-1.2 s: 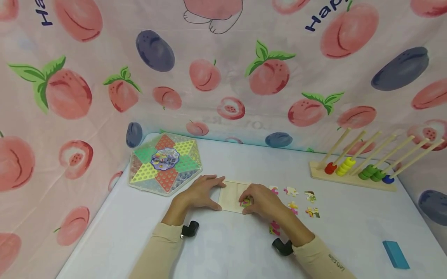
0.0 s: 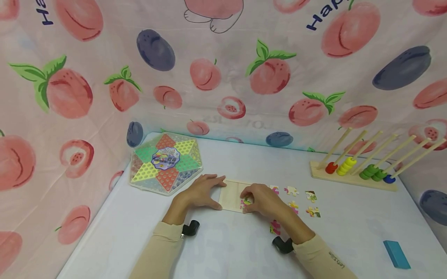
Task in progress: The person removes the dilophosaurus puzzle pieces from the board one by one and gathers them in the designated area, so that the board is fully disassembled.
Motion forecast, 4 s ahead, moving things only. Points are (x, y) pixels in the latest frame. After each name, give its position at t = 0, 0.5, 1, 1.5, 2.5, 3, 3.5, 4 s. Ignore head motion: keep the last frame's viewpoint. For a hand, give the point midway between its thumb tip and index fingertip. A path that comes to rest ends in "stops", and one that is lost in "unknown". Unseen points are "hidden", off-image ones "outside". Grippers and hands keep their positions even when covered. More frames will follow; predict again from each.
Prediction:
pink and green puzzle piece: (247, 202) (245, 202) (256, 191) (292, 190) (324, 232) stops
right hand: (242, 205) (241, 206) (252, 193) (288, 192) (319, 232) (318, 232) (318, 232) (315, 216)

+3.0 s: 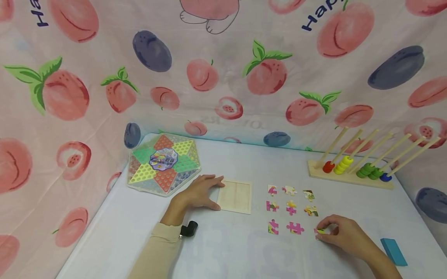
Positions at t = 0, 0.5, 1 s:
right hand: (316, 231) (316, 231) (312, 215)

